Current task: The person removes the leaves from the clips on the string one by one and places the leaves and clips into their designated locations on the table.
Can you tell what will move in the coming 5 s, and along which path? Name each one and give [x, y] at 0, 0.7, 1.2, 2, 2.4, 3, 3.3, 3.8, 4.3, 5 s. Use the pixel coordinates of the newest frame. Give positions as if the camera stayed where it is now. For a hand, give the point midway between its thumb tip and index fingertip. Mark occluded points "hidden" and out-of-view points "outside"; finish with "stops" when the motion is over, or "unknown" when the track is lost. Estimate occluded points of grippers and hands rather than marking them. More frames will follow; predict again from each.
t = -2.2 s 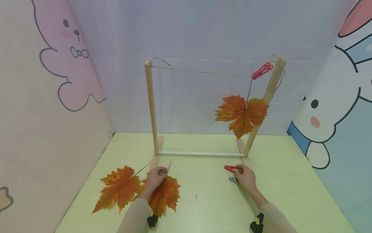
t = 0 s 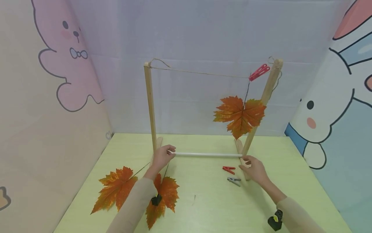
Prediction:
left hand: [174, 152] [185, 144] [191, 138] [198, 130] [203, 125] [218, 122] [227, 114] [239, 101] [247, 95] [248, 98]
right hand: [240, 161] [240, 151] [242, 145] [245, 138] [246, 131] [251, 118] [251, 118] [254, 112] [255, 109] [256, 107]

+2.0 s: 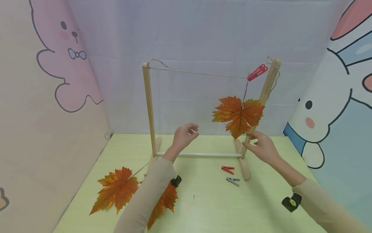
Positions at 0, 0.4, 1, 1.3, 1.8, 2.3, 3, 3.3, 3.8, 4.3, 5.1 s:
left hand: [197, 130] [202, 125] [217, 122] [226, 114] [238, 101] [245, 95] [246, 98] [245, 100] [243, 100] stops
right hand: [243, 138] [244, 131] [249, 118] [250, 118] [252, 112] [253, 110] [254, 108] [257, 100] [265, 83] [265, 72] [263, 67]

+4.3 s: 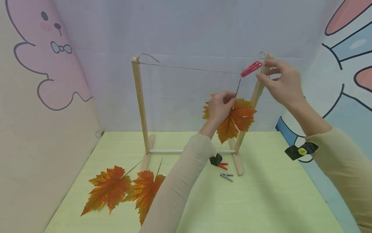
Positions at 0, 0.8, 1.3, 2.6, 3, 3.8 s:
orange maple leaf: [231, 118] [231, 119] [230, 118] [229, 121] [222, 124] [209, 130]
left hand: [235, 97] [235, 97] [235, 98] [233, 102] [226, 106] [211, 113]
right hand: [259, 68] [257, 63] [256, 62] [260, 65] [261, 62] [252, 70]

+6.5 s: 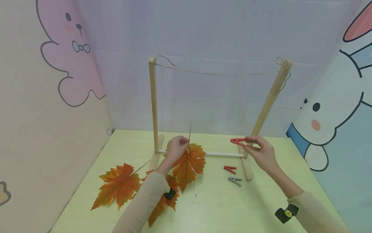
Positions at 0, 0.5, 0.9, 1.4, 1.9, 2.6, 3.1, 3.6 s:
orange maple leaf: [187, 163] [185, 172] [186, 177] [187, 183] stops
pinkish-red clothespin: [238, 141] [237, 154] [238, 162] [236, 168] [236, 177] [235, 183] [234, 187] [233, 188]
left hand: [189, 143] [186, 150] [185, 154] [184, 159] [183, 164] [181, 169] [179, 167] [178, 167]
right hand: [244, 143] [242, 155] [242, 162] [240, 168] [239, 177] [238, 182] [238, 187] [237, 190]

